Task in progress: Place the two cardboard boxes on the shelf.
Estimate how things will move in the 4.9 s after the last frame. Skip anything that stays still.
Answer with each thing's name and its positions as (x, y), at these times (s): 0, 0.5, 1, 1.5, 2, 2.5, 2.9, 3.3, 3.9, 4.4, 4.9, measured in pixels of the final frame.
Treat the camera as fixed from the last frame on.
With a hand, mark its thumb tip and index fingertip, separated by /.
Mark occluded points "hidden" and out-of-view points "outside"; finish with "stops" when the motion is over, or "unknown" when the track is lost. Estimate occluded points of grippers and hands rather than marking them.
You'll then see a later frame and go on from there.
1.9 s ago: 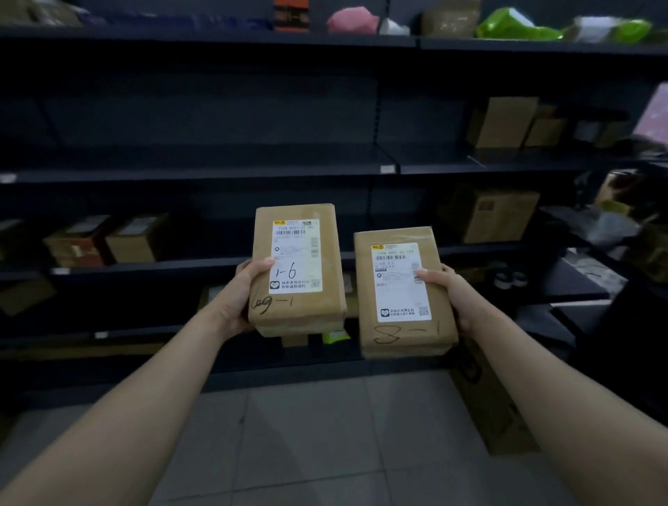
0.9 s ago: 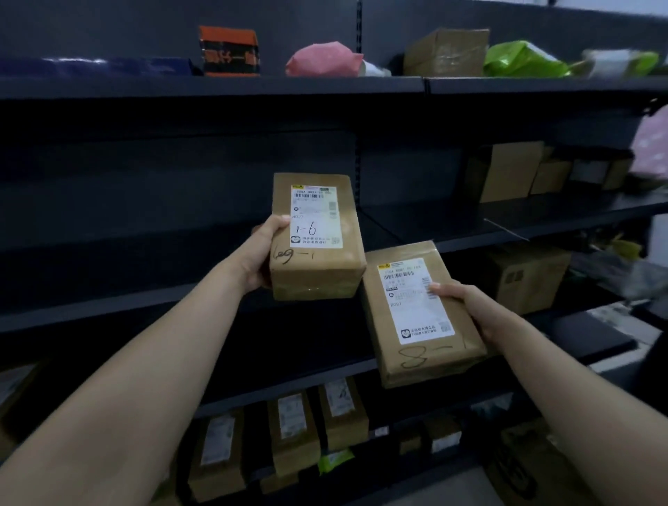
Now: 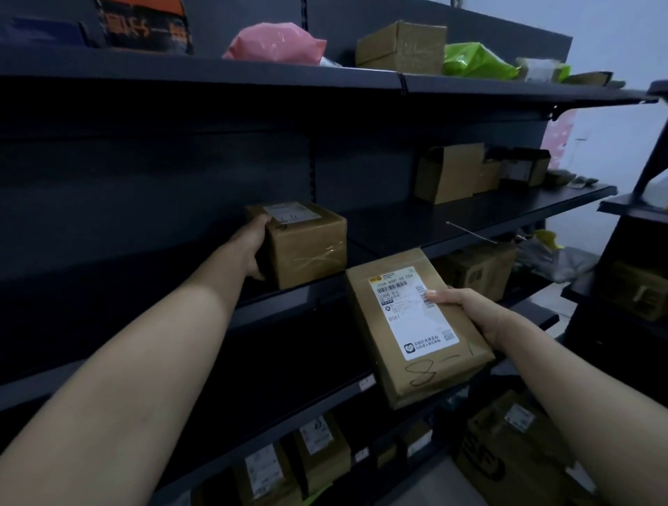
cardboard box marked 8-1: (417, 326) (425, 365) (411, 426) (345, 465) outside outside outside outside outside outside outside
left hand: (277, 213)/(281, 237) (327, 279)/(317, 272) (358, 395)/(344, 376) (276, 471)/(269, 450) outside outside outside outside outside outside outside
right hand: (423, 300)/(417, 297) (429, 339)/(414, 342) (414, 401)/(396, 402) (340, 441)/(331, 441) outside outside outside outside outside outside outside

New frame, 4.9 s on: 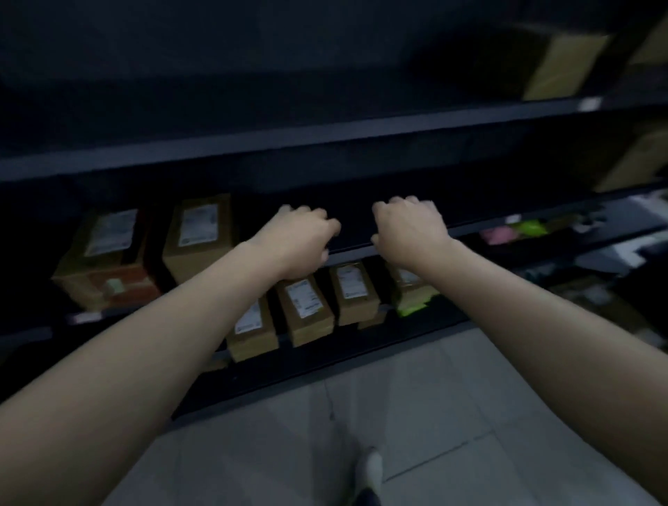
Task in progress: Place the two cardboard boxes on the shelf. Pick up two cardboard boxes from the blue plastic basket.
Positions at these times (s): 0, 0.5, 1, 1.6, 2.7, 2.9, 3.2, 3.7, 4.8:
left hand: (329, 245)/(337, 226) outside unknown
right hand: (380, 229)/(379, 215) outside unknown

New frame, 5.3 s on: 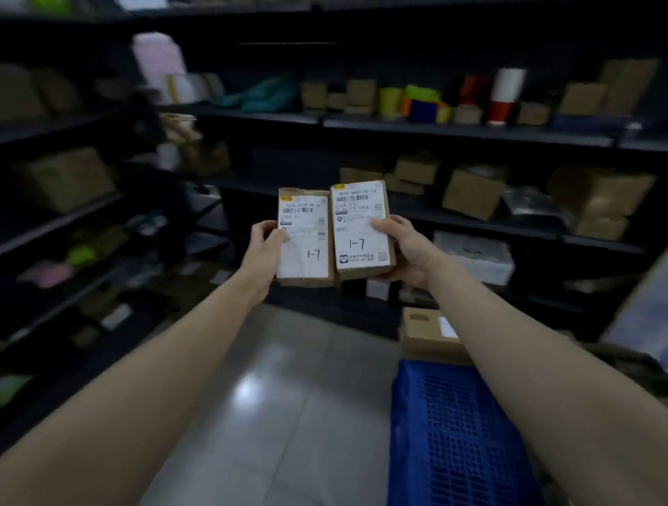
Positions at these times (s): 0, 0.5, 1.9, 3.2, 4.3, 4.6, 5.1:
small cardboard box marked 1-7: (305, 237) outside outside outside outside hidden hidden
small cardboard box marked 1-7: (361, 228) (95, 215) outside outside outside hidden hidden
left hand: (282, 231)/(278, 223) outside outside outside outside outside (185, 228)/(203, 212)
right hand: (367, 223)/(379, 219) (87, 208)/(120, 202) outside outside outside (10, 181)/(28, 168) (215, 265)/(234, 255)

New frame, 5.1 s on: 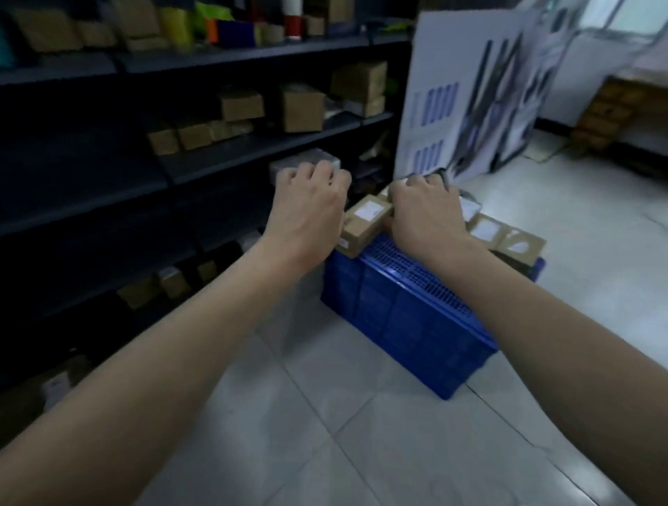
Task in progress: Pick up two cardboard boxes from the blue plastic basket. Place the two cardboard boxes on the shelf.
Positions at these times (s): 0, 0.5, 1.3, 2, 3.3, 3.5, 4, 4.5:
small cardboard box marked 1-7: hidden (446, 202) (446, 202) (447, 200) (447, 201) (453, 180) (423, 119) (276, 100)
small cardboard box marked 1-7: (469, 209) (469, 209) (469, 209) (464, 209) (468, 207) (476, 187) (452, 121) (314, 90)
left hand: (338, 203)/(340, 174) (428, 171)/(432, 156) (449, 170)/(446, 162) (445, 196)/(441, 195) (442, 195)/(436, 196) (448, 172)/(443, 172) (415, 110)/(408, 114) (263, 96)/(260, 96)
right hand: (388, 215)/(398, 193) (479, 183)/(493, 177) (486, 180)/(494, 181) (468, 207)/(466, 212) (468, 205)/(464, 210) (476, 186)/(473, 189) (455, 121)/(452, 123) (317, 93)/(312, 97)

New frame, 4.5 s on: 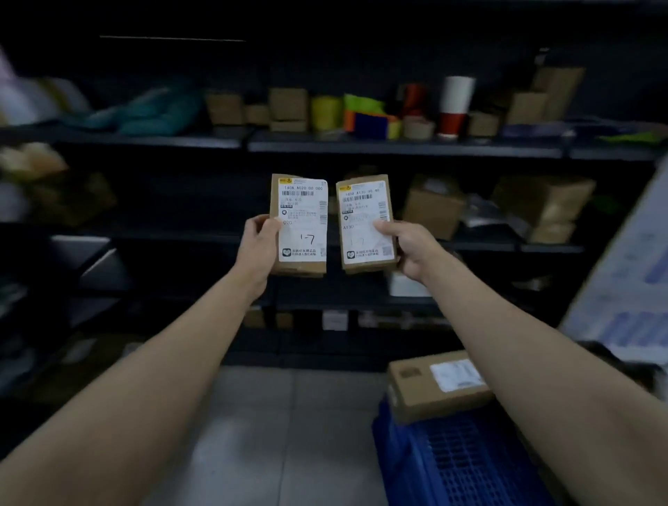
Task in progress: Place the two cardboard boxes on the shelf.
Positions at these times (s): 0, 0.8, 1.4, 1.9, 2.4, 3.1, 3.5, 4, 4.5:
small cardboard box marked 1-7: (300, 224) outside hidden hidden hidden hidden hidden hidden hidden
small cardboard box marked 1-7: (366, 223) outside outside hidden hidden hidden hidden hidden hidden
left hand: (275, 218)/(274, 218) outside unknown
right hand: (372, 227)/(368, 228) outside outside unknown

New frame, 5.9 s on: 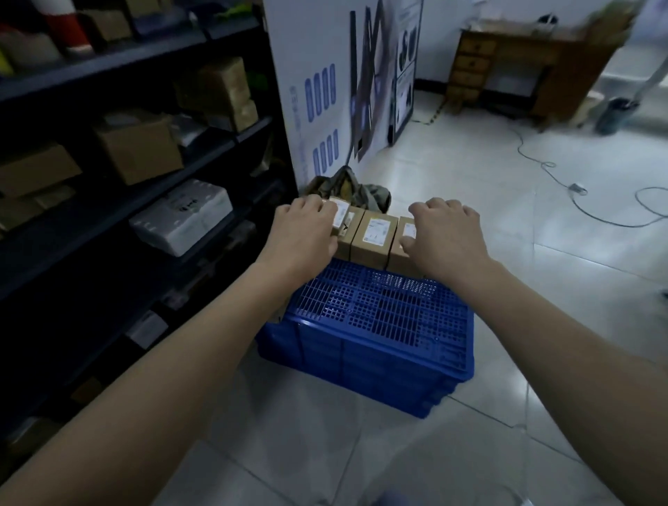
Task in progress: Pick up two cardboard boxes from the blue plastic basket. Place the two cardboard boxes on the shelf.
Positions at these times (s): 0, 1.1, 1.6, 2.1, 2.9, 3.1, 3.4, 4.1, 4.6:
small cardboard box marked 1-7: hidden (311, 200) (313, 213) (298, 175) (59, 173) outside hidden hidden hidden
small cardboard box marked 1-7: (339, 214) (339, 214) (335, 219) (326, 176) (122, 147) outside hidden hidden hidden
left hand: (335, 230)/(331, 204) (303, 207)/(299, 201) (312, 214)/(310, 217) (297, 177)/(299, 180) (64, 189)/(35, 190) outside unknown
right hand: (405, 233)/(415, 213) (335, 203)/(346, 207) (335, 211)/(336, 220) (323, 168)/(322, 175) (118, 133)/(116, 142) outside unknown

